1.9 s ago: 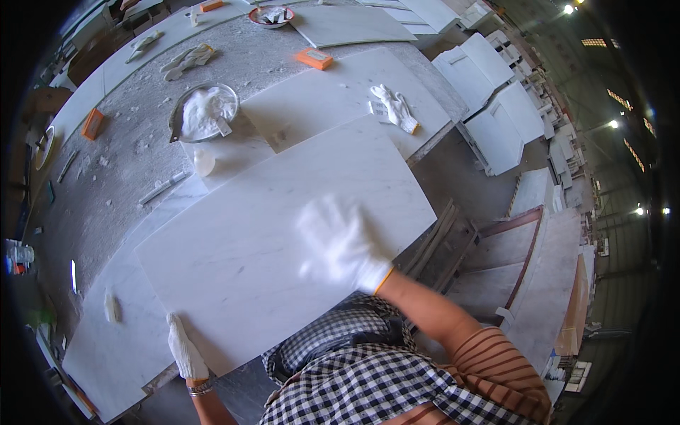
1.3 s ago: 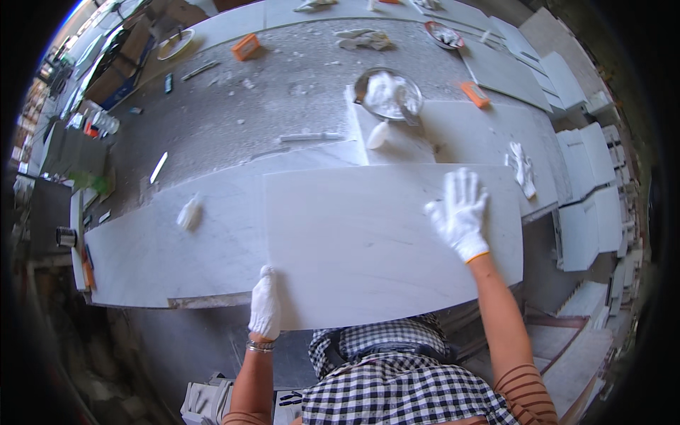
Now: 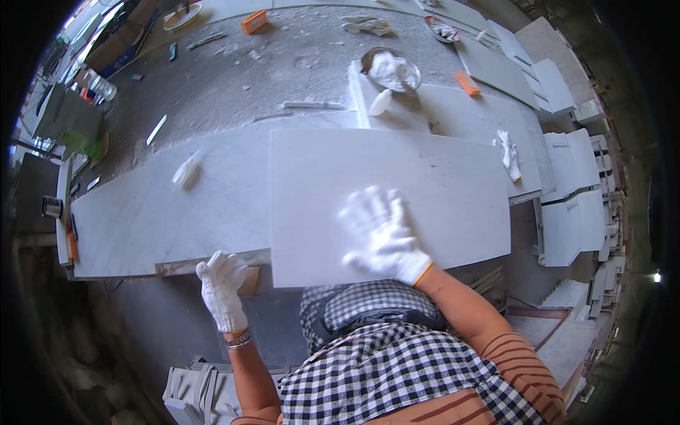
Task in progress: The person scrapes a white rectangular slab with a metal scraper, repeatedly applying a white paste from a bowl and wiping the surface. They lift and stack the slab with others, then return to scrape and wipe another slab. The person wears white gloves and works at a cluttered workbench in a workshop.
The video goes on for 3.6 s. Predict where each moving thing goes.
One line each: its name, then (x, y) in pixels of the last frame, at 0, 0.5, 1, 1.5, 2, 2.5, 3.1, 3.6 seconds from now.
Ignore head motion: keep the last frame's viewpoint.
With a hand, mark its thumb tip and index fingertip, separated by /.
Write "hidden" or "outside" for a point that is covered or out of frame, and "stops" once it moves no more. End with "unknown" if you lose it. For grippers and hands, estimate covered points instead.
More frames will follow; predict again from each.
small white squeeze bottle: (380, 103) (380, 103) (357, 119) (367, 112) (290, 173) (274, 183) (267, 154) (272, 152)
left hand: (196, 266)/(219, 254) (323, 181)/(309, 153) (352, 125)/(337, 114) (363, 114)/(351, 105) (285, 169)/(280, 159) (255, 178)/(259, 178) (244, 153)/(245, 154) (249, 151)/(251, 152)
right hand: (351, 253)/(351, 211) (474, 186)/(493, 173) (466, 191)/(488, 178) (465, 189)/(486, 177) (482, 194)/(499, 188) (489, 214)/(502, 211) (470, 231)/(495, 222) (377, 162)/(399, 137)

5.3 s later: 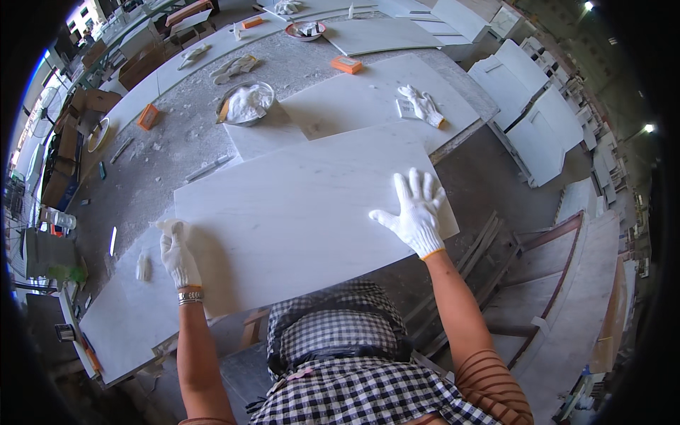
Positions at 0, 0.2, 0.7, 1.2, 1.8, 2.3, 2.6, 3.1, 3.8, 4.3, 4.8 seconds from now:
small white squeeze bottle: (172, 227) (172, 229) (242, 196) (247, 186) (248, 190) (249, 192) (246, 190) (240, 191) (308, 258) (336, 245) (347, 239)
flat metal scraper: (260, 112) (260, 112) (260, 112) (260, 102) (261, 111) (262, 111) (276, 116) (372, 170) (395, 218) (398, 214) (386, 215)
left hand: (174, 225)/(179, 226) (176, 227)/(180, 227) (248, 202)/(235, 185) (258, 188)/(243, 177) (259, 192)/(244, 182) (256, 195)/(245, 186) (253, 190)/(244, 182) (252, 195)/(249, 189) (315, 268)/(306, 248) (335, 260)/(326, 239) (344, 253)/(333, 239)
right hand: (379, 213)/(404, 178) (381, 183)/(399, 162) (319, 170)/(329, 141) (275, 116)/(273, 103) (284, 125)/(281, 119) (283, 125)/(281, 118) (294, 132)/(291, 124) (388, 194)/(385, 180) (408, 247)/(407, 228) (401, 251)/(406, 232) (394, 253)/(396, 235)

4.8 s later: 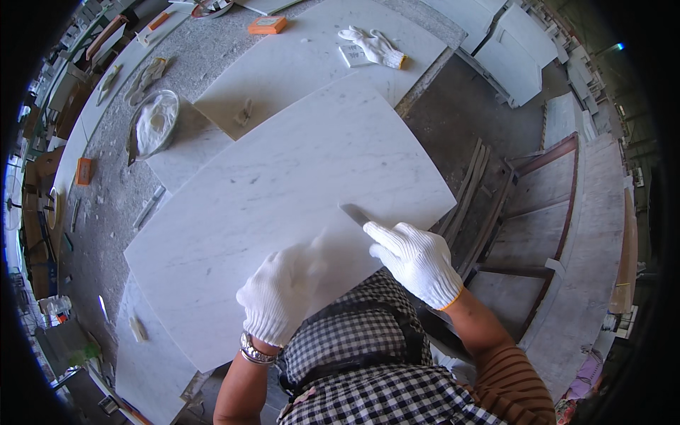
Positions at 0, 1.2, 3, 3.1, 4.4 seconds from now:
small white squeeze bottle: (317, 248) (327, 227) (216, 212) (217, 211) (296, 279)
flat metal scraper: (355, 215) (375, 197) (179, 129) (179, 129) (386, 205)
left hand: (318, 267)/(301, 251) (331, 241)/(310, 243) (222, 215)/(210, 201) (223, 216)/(207, 202) (307, 281)/(293, 259)
right hand: (379, 249)/(376, 226) (390, 236)/(392, 210) (199, 143)/(194, 130) (199, 142)/(193, 129) (405, 238)/(406, 219)

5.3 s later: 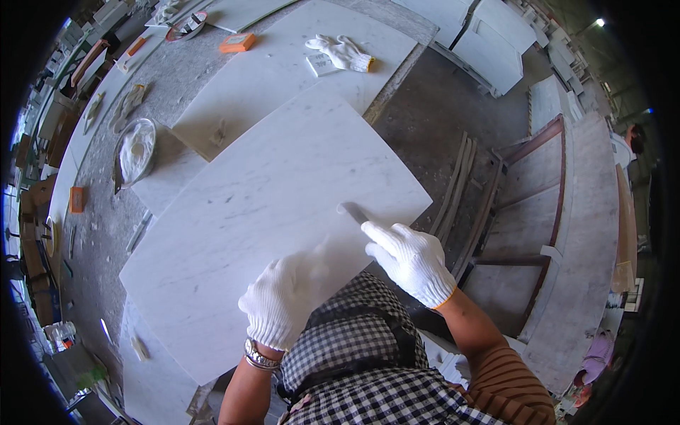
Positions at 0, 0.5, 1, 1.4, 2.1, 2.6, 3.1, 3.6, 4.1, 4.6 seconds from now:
small white squeeze bottle: (318, 256) (323, 244) (328, 235) (328, 229) (327, 229) (203, 287) (210, 283) (212, 284) (217, 286) (318, 345)
flat metal scraper: (355, 214) (355, 212) (364, 210) (373, 204) (378, 206) (354, 196) (174, 168) (162, 152) (167, 161) (263, 233)
left hand: (318, 273)/(303, 260) (320, 264)/(304, 255) (325, 252)/(307, 250) (329, 242)/(309, 245) (328, 243)/(310, 238) (216, 285)/(197, 270) (215, 283)/(202, 275) (221, 283)/(205, 274) (223, 290)/(209, 278) (324, 341)/(310, 330)
right hand: (374, 252)/(373, 228) (373, 249)/(369, 228) (379, 250)/(379, 227) (386, 244)/(387, 218) (389, 245)/(392, 218) (372, 234)/(371, 208) (204, 189)/(194, 172) (178, 166)/(175, 151) (193, 177)/(183, 161) (296, 257)/(280, 239)

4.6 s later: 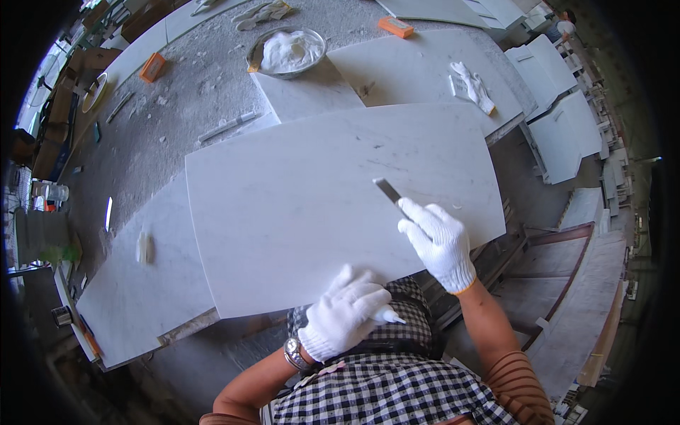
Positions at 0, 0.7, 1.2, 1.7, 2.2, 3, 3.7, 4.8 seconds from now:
small white squeeze bottle: (384, 313) (312, 266) (317, 261) (319, 259) (320, 257) (322, 256) (327, 252) (333, 244)
flat metal scraper: (388, 191) (352, 230) (357, 231) (355, 231) (355, 231) (351, 231) (353, 231) (375, 222)
left hand: (387, 312)/(386, 296) (316, 282)/(299, 260) (322, 276)/(305, 262) (321, 274)/(305, 263) (322, 271)/(305, 263) (324, 270)/(305, 262) (323, 267)/(303, 261) (326, 255)/(305, 259)
right hand: (405, 226)/(405, 204) (378, 262)/(374, 243) (375, 264)/(372, 243) (375, 266)/(371, 245) (371, 268)/(369, 245) (369, 268)/(366, 248) (371, 269)/(368, 248) (386, 258)/(388, 236)

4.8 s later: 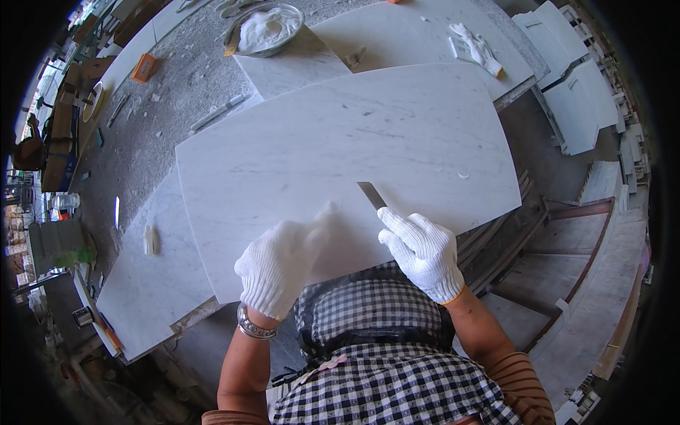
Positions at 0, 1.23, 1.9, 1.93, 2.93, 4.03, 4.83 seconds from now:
small white squeeze bottle: (322, 222) (303, 219) (276, 78) (276, 75) stops
flat metal scraper: (372, 195) (373, 196) (389, 191) (387, 192) (471, 142) (448, 113) (528, 162)
left hand: (320, 234)/(301, 239) (302, 227)/(292, 219) (273, 89)/(259, 79) (275, 89)/(263, 78) (371, 283)/(375, 259) (405, 282)/(409, 265) (441, 173)/(418, 125)
right hand: (386, 235)/(385, 211) (386, 234)/(386, 211) (403, 232)/(407, 214) (404, 233)/(407, 215) (469, 162)/(468, 140) (449, 130)/(443, 113) (521, 187)/(522, 171)

